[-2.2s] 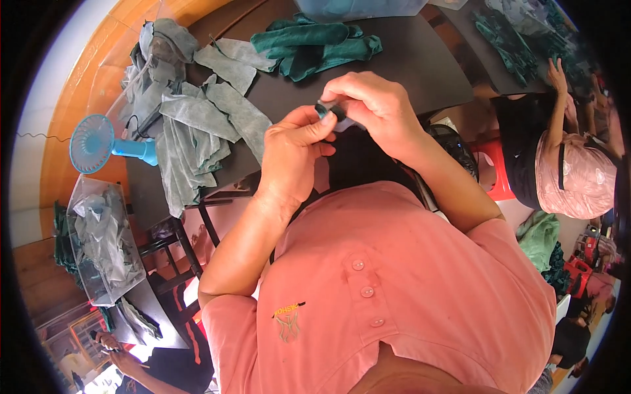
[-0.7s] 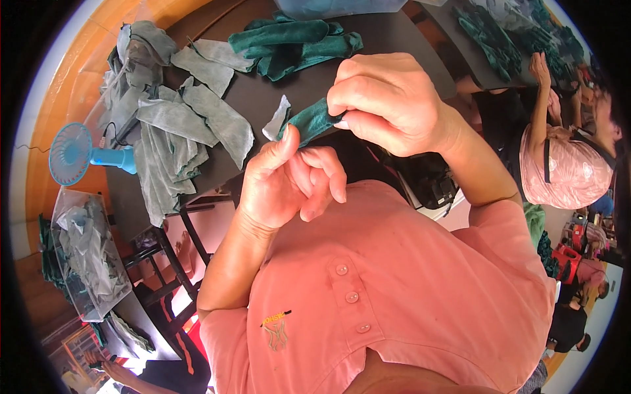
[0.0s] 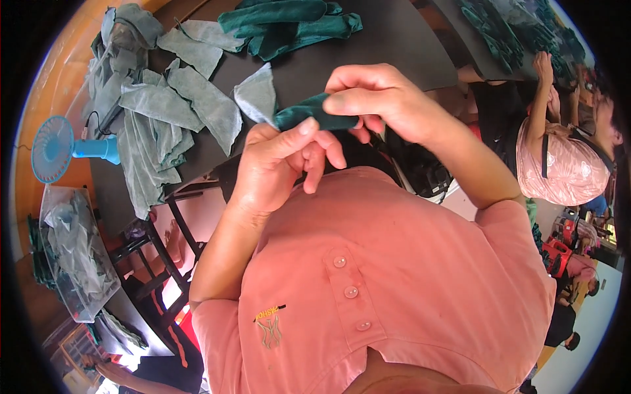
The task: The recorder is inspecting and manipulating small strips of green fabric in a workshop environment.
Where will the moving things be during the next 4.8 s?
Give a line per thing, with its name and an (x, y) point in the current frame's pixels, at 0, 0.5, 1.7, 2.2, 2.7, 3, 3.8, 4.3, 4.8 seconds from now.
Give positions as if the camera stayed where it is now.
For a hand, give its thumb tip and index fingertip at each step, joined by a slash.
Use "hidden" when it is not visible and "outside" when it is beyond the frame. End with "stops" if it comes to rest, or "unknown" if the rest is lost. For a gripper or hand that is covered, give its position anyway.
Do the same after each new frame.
green velvet fabric strip: (301, 112) (318, 129) (395, 92) (367, 96) (344, 103) (295, 150) (340, 104) (348, 111) (344, 87)
left hand: (305, 114)/(332, 147) (298, 152)/(301, 200) (377, 94)/(365, 102) (352, 88)/(351, 86) (329, 92)/(318, 93) (274, 56)/(271, 63) (324, 89)/(328, 93) (343, 109)/(339, 103) (333, 105)/(331, 99)
right hand: (329, 104)/(336, 115) (411, 43)/(412, 64) (408, 92)/(428, 77) (390, 109)/(415, 106) (362, 113)/(382, 112) (336, 139)/(365, 138) (360, 119)/(387, 112) (372, 126)/(399, 124) (360, 117)/(389, 120)

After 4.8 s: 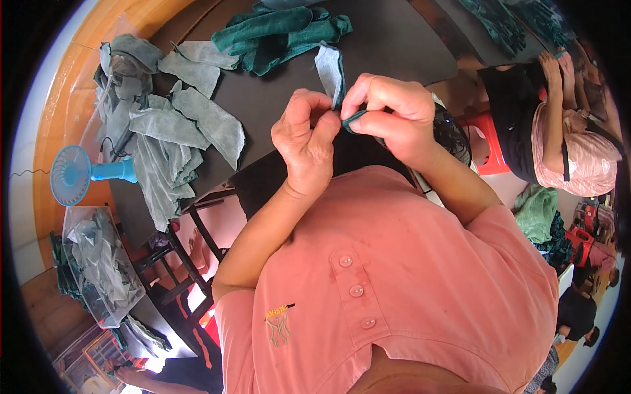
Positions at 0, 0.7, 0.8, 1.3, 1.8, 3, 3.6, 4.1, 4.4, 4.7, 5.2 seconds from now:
green velvet fabric strip: (337, 95) (321, 84) (309, 89) (315, 100) (322, 88) (315, 97) (313, 109) (318, 110) (309, 119) (268, 99) (311, 111)
left hand: (330, 113)/(327, 108) (302, 97)/(298, 84) (294, 102)/(292, 87) (308, 111)/(307, 99) (312, 105)/(319, 94) (310, 103)/(313, 86) (315, 113)/(320, 95) (318, 117)/(321, 99) (302, 124)/(306, 100) (268, 99)/(268, 86) (312, 115)/(310, 98)
right hand: (356, 123)/(384, 123) (326, 140)/(331, 138) (326, 132)/(329, 123) (334, 94)/(331, 87) (326, 140)/(331, 142) (325, 151)/(328, 157) (337, 109)/(330, 103) (337, 95)/(337, 77) (324, 94)/(321, 80) (298, 110)/(298, 91) (310, 73)/(310, 61)

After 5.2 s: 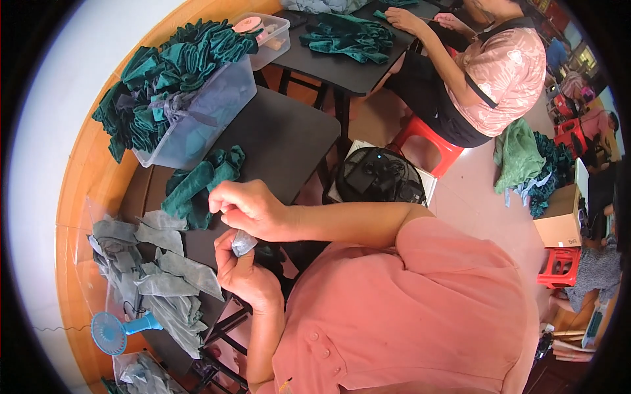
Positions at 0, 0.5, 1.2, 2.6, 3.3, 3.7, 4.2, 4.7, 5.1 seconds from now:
green velvet fabric strip: (243, 243) (215, 228) (243, 249) (250, 251) (263, 261) (269, 261) (265, 252) (279, 262) (280, 264)
left hand: (248, 243)/(238, 233) (219, 231)/(210, 223) (244, 253)/(248, 246) (243, 256)/(260, 252) (258, 263)/(272, 252) (262, 267)/(277, 258) (266, 257)/(283, 246) (277, 277)/(288, 277) (276, 267)/(288, 266)
right hand: (227, 218)/(219, 215) (231, 229)/(221, 221) (248, 241)/(246, 236) (255, 246)/(250, 247) (270, 257)/(265, 257) (269, 253)/(263, 257) (276, 254)/(270, 254) (290, 273)/(274, 269) (289, 269)/(272, 268)

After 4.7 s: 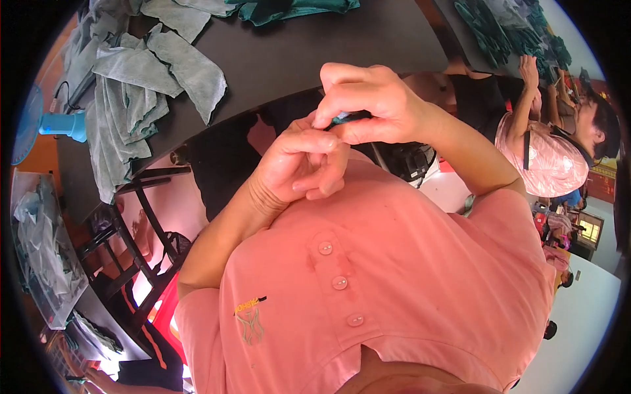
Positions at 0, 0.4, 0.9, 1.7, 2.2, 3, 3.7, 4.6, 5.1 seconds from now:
green velvet fabric strip: (341, 117) (332, 121) (348, 137) (336, 110) (338, 94) (335, 60) (335, 54) (339, 76) (333, 87)
left hand: (320, 133)/(340, 142) (320, 122)/(340, 130) (333, 130)/(355, 147) (315, 102)/(336, 111) (338, 103)/(333, 84) (327, 89)/(321, 89) (314, 73)/(325, 66) (321, 86)/(333, 73) (327, 92)/(333, 75)
right hand: (337, 139)/(328, 121) (342, 133)/(322, 119) (325, 97)/(329, 93) (362, 119)/(364, 105) (361, 110)/(361, 100) (353, 110)/(358, 101) (337, 80)/(349, 60) (355, 87)/(363, 70) (347, 106)/(361, 98)

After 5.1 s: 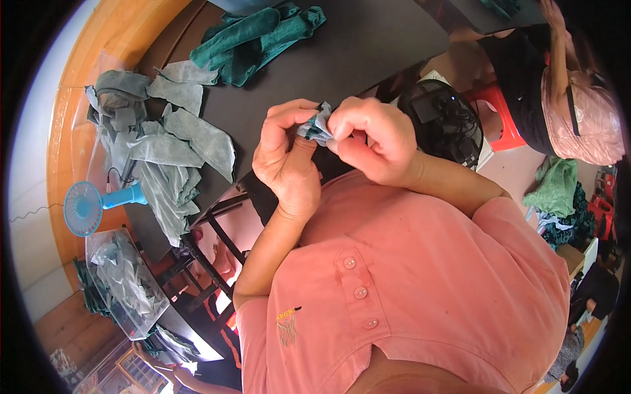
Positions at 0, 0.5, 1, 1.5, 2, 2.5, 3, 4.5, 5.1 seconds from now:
green velvet fabric strip: (317, 126) (319, 135) (310, 124) (301, 93) (344, 137) (317, 134) (322, 141) (342, 170) (356, 194)
left hand: (318, 128)/(312, 115) (322, 131)/(318, 119) (308, 122)/(304, 111) (302, 98)/(294, 91) (329, 151)/(350, 139) (299, 136)/(327, 143) (326, 142)/(346, 136) (339, 175)/(358, 167) (324, 214)/(356, 199)
right hand: (337, 138)/(340, 131) (336, 120)/(332, 106) (330, 116)/(327, 97) (319, 79)/(312, 65) (318, 112)/(314, 115) (323, 127)/(316, 118) (325, 129)/(322, 128) (360, 176)/(340, 176) (366, 208)/(336, 201)

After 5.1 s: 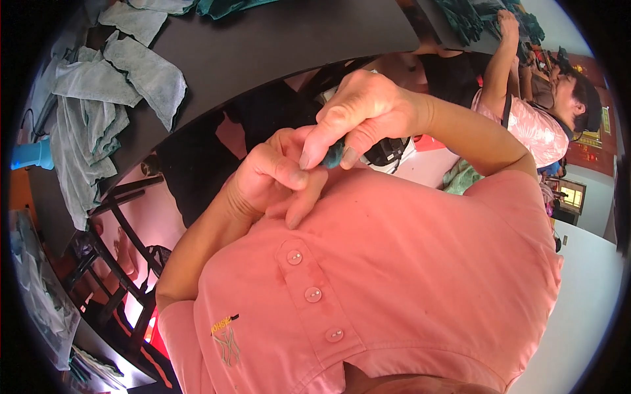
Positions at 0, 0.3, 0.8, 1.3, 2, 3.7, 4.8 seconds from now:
green velvet fabric strip: (333, 155) (347, 152) (273, 119) (283, 123) (270, 122) (240, 1) hidden
gray inside-out fabric strip: (165, 4) (165, 4) (165, 4) (165, 4) (165, 4) outside (246, 24)
left hand: (297, 174)/(333, 160) (322, 176)/(346, 193) (260, 135)/(288, 186) (277, 137)/(301, 187) (289, 184)/(301, 139) (200, 68)/(210, 52) (238, 21)/(238, 21)
right hand: (347, 169)/(314, 158) (289, 128)/(283, 130) (233, 141)/(230, 145) (325, 106)/(332, 111) (329, 132)/(360, 84) outside (263, 18)/outside

